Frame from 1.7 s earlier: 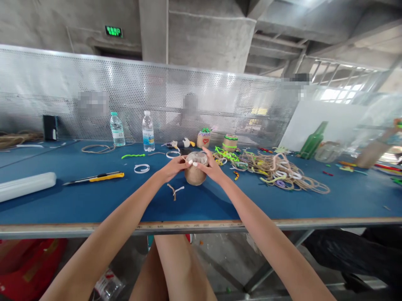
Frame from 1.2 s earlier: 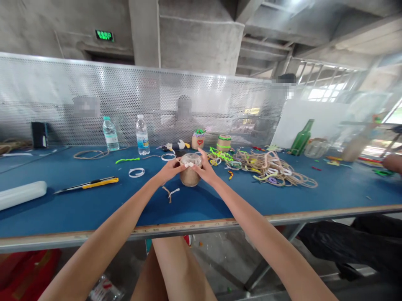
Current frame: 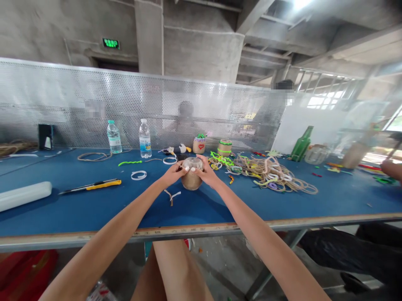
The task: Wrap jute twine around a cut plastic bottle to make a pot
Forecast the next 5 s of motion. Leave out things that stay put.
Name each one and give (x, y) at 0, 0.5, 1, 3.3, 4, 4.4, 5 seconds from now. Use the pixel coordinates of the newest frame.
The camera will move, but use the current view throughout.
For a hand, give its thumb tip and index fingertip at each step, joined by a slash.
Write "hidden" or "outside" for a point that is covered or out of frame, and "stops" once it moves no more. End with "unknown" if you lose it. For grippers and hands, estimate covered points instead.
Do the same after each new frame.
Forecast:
twine-wrapped cut plastic bottle pot: (192, 174) (193, 173) (192, 173) (207, 170) stops
thin white tape roll: hidden hidden hidden (202, 158) (192, 139) (158, 136) (161, 144)
orange pipe-cleaner flower with green stem: hidden hidden hidden (206, 162) (196, 142) (187, 165) (187, 165)
left hand: (190, 167)/(191, 163) (187, 169)/(190, 164) (170, 159)/(169, 158) (197, 159)/(198, 157) (189, 144)/(191, 145) (169, 143)/(167, 139) (164, 152)/(164, 150)
right hand: (191, 169)/(195, 153) (198, 163)/(199, 148) (193, 174)/(202, 150) unknown

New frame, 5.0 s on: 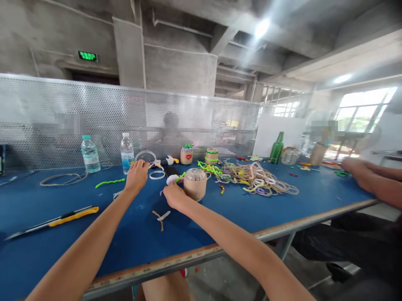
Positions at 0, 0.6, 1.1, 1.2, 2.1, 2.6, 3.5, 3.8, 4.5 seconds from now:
thin white tape roll: (146, 160) (171, 164) (169, 172) (168, 171) (173, 175) (170, 175) (167, 177) (165, 176) (177, 168)
left hand: (150, 168)/(150, 166) (161, 174)/(167, 174) (160, 167)/(163, 161) (159, 165)/(162, 160) (174, 170)/(173, 169) (169, 168)/(167, 166) (166, 182)/(171, 167) (168, 177)/(170, 169) (178, 178)/(174, 161)
right hand: (160, 198)/(161, 191) (181, 165)/(185, 152) (176, 173)/(169, 165) (171, 177)/(165, 168) (165, 181)/(165, 176) (161, 184)/(160, 177) (159, 187)/(158, 180) unknown

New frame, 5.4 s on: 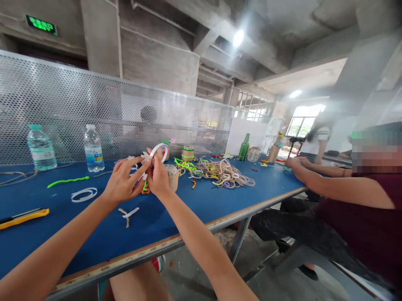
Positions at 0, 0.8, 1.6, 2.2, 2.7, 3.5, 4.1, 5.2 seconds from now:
thin white tape roll: (159, 154) (165, 152) (178, 148) (169, 148) (151, 156) (134, 161) (138, 161) (138, 164)
left hand: (143, 173)/(151, 159) (158, 151)/(167, 145) (154, 167)/(166, 154) (150, 163)/(158, 150) (143, 149)/(150, 145) (132, 150)/(136, 149) (135, 154)/(135, 147) (132, 161)/(141, 148)
right hand: (147, 164)/(147, 148) (152, 165)/(151, 153) (166, 156)/(164, 144) (161, 158)/(156, 148) (147, 166)/(141, 161) (140, 169)/(133, 168) (140, 168)/(137, 171) (144, 163)/(143, 171)

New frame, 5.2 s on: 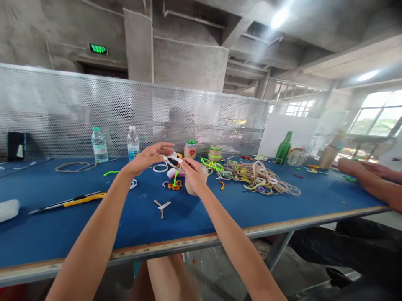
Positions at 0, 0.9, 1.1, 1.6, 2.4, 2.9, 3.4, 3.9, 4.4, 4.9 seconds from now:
thin white tape roll: (173, 161) (172, 169) (171, 169) (171, 173) (165, 179) (166, 171) (166, 182) (164, 186) (173, 186) (171, 178)
left hand: (168, 158)/(175, 147) (173, 169)/(179, 168) (174, 168)/(178, 167) (173, 168)/(174, 168) (159, 157)/(167, 162) (169, 165)/(163, 166) (162, 158)/(164, 164) (167, 157)/(166, 161) (163, 160)/(164, 163) (164, 164)/(168, 163)
right hand: (179, 161)/(178, 168) (179, 158)/(179, 168) (177, 159)/(179, 169) (176, 161)/(177, 169) (172, 165)/(169, 170) (171, 166)/(169, 173) (167, 171)/(164, 166) (169, 174)/(168, 174) (171, 170)/(176, 178) (170, 173)/(172, 170)

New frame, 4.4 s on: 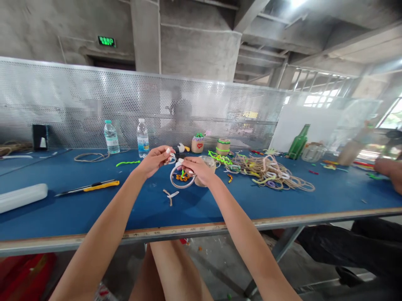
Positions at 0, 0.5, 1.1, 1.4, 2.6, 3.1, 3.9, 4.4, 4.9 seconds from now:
thin white tape roll: (182, 175) (180, 167) (181, 166) (170, 166) (226, 188) stops
short strip of white tape: (172, 155) (174, 155) (162, 150) (153, 147) (182, 160) (180, 158) (180, 157) (184, 160) (194, 162)
left hand: (173, 151)/(173, 154) (173, 155)/(176, 154) (178, 160)/(181, 163) (154, 148)/(157, 144) (180, 162)/(183, 158) (181, 158)/(180, 157) (181, 157)/(181, 157) (185, 159)/(184, 159) (193, 158)/(192, 160)
right hand: (180, 160)/(184, 168) (179, 164)/(181, 161) (180, 161)/(182, 154) (174, 173)/(170, 168) unknown

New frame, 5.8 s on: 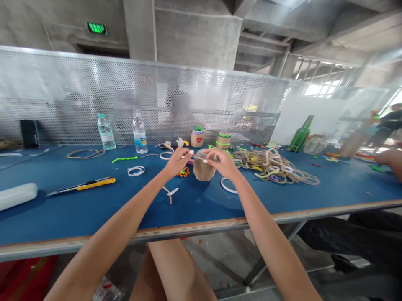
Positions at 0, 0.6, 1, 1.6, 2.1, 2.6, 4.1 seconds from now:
left hand: (193, 152)/(192, 155) (194, 155)/(193, 155) (196, 156)/(195, 156) (196, 158)/(195, 156) (195, 158)/(196, 156) (195, 157)/(196, 156) (189, 158)/(195, 139)
right hand: (206, 160)/(208, 161) (208, 156)/(207, 155) (208, 156)/(207, 155) (206, 159)/(206, 155) (206, 161)/(205, 156) (201, 160)/(206, 150) (204, 160)/(208, 149)

